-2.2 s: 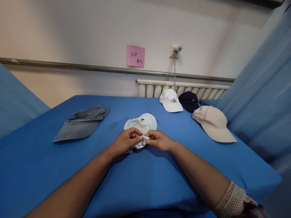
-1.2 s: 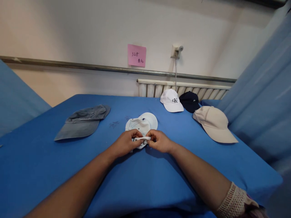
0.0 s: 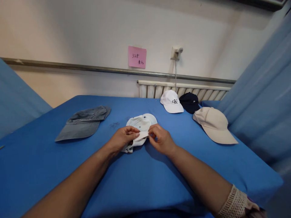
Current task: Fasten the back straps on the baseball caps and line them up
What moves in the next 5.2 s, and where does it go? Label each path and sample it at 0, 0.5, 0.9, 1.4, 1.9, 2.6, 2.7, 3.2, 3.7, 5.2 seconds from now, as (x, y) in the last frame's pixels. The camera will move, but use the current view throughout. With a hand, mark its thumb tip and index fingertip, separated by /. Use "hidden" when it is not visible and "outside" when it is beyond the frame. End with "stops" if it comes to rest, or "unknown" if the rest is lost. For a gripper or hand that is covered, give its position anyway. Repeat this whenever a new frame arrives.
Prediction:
pale blue cap with polo logo: (141, 129) (140, 129) (141, 128) (143, 127) (142, 131) (140, 135) (140, 135) (141, 137) (144, 139) (138, 147)
left hand: (141, 135)/(139, 133) (142, 137)/(140, 136) (140, 137)/(141, 136) (139, 141)/(142, 140) (135, 133)/(136, 132) (130, 132)/(132, 130) (130, 132)/(131, 127) (136, 131)/(136, 124) (144, 137)/(145, 130) (134, 131)/(134, 128)
right hand: (151, 137)/(148, 136) (151, 137)/(147, 137) (149, 137)/(147, 131) (152, 136)/(152, 134) (156, 138)/(153, 135) (146, 140)/(148, 134) (146, 139)/(147, 133) (144, 140)/(145, 130) (149, 133)/(148, 134) (149, 145)/(147, 144)

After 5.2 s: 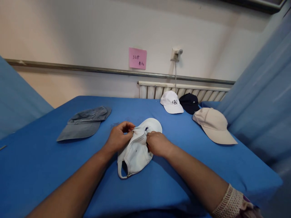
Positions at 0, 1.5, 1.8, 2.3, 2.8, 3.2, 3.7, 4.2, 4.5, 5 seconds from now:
pale blue cap with polo logo: (138, 147) (139, 142) (134, 143) (132, 145) (130, 146) (135, 144) (136, 142) (143, 138) (144, 138) (138, 158)
left hand: (135, 131)/(134, 129) (128, 126)/(126, 124) (122, 123)/(121, 120) (124, 123)/(122, 119) (125, 123)/(123, 120) (125, 129)/(126, 125) (125, 125)/(126, 123) (133, 129)/(131, 126) (135, 131)/(133, 134) (126, 123)/(126, 126)
right hand: (149, 145)/(147, 144) (159, 134)/(157, 127) (155, 144)/(151, 140) (148, 136)/(148, 129) (146, 140)/(146, 134) (154, 130)/(154, 132) (157, 129)/(158, 132) (159, 126)/(159, 128) (157, 128)/(157, 128) (142, 157)/(145, 159)

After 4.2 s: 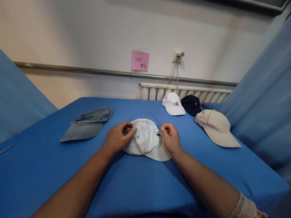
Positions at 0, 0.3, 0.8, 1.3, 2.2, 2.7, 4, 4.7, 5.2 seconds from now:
pale blue cap with polo logo: (146, 139) (147, 140) (141, 159) (129, 161) (151, 147) stops
left hand: (136, 130)/(134, 128) (137, 132)/(136, 135) (129, 125)/(129, 127) (131, 125)/(129, 126) (137, 129)/(135, 127) (139, 134)/(136, 132) (139, 138)/(139, 139) (145, 131)/(140, 125) (140, 126)/(138, 124)
right hand: (162, 128)/(162, 130) (159, 129)/(159, 130) (146, 159)/(148, 161) (151, 141)/(150, 140) (163, 125)/(165, 125) (162, 126)/(164, 127) (160, 128)/(162, 129) stops

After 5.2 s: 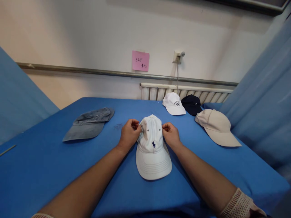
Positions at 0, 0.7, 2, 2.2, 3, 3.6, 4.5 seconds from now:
pale blue cap with polo logo: (153, 147) (149, 148) (147, 152) (146, 151) (146, 148) (145, 142) (192, 126)
left hand: (141, 126)/(139, 123) (135, 124)/(131, 122) (147, 132)/(147, 134) (144, 131)/(145, 132) (136, 129)/(136, 129) (133, 126)/(132, 127) (140, 133)/(139, 135)
right hand: (161, 129)/(162, 128) (160, 126)/(162, 128) (154, 133)/(156, 133) (156, 132)/(157, 131) (168, 150)/(167, 157) (159, 153)/(159, 152) (209, 138)/(210, 135)

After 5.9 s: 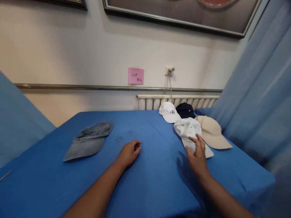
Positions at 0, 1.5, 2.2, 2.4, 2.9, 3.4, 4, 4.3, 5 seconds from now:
gray cap with white lettering: (89, 140) (134, 133) (136, 132) (136, 132) (135, 132) (136, 133) (143, 135) stops
left hand: (140, 147)/(141, 145) (120, 138)/(125, 131) (141, 144)/(141, 148) (140, 143)/(136, 149) (142, 144)/(141, 149) (140, 147)/(142, 140) (135, 141)/(141, 137) (142, 152)/(146, 150) (151, 162)/(148, 155)
right hand: (187, 147)/(189, 138) (158, 140)/(157, 134) (155, 146)/(150, 139) (154, 147)/(147, 140) (155, 145)/(148, 141) (152, 144)/(151, 142) (153, 158)/(148, 156) (152, 153)/(148, 147) (149, 153)/(148, 149)

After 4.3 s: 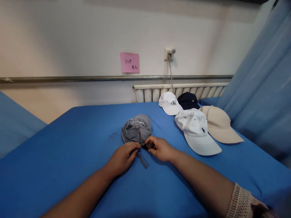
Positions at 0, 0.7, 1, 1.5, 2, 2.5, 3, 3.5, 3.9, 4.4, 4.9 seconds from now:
left hand: (137, 151)/(142, 148) (147, 162)/(145, 153) (144, 153)/(142, 153) (142, 148)/(139, 148) (140, 149)/(139, 145) (140, 151)/(140, 146) (140, 151)/(140, 149) (141, 152)/(140, 148) (140, 151)/(141, 148) (140, 153)/(142, 149) (131, 146)/(134, 145)
right hand: (150, 150)/(145, 145) (146, 151)/(145, 147) (145, 152)/(144, 146) (144, 155)/(138, 149) (144, 151)/(141, 147) (145, 149)/(146, 144) (146, 146)/(148, 144) (147, 143)/(150, 142) (146, 144)/(146, 140) (147, 144)/(144, 140) (152, 136)/(151, 132)

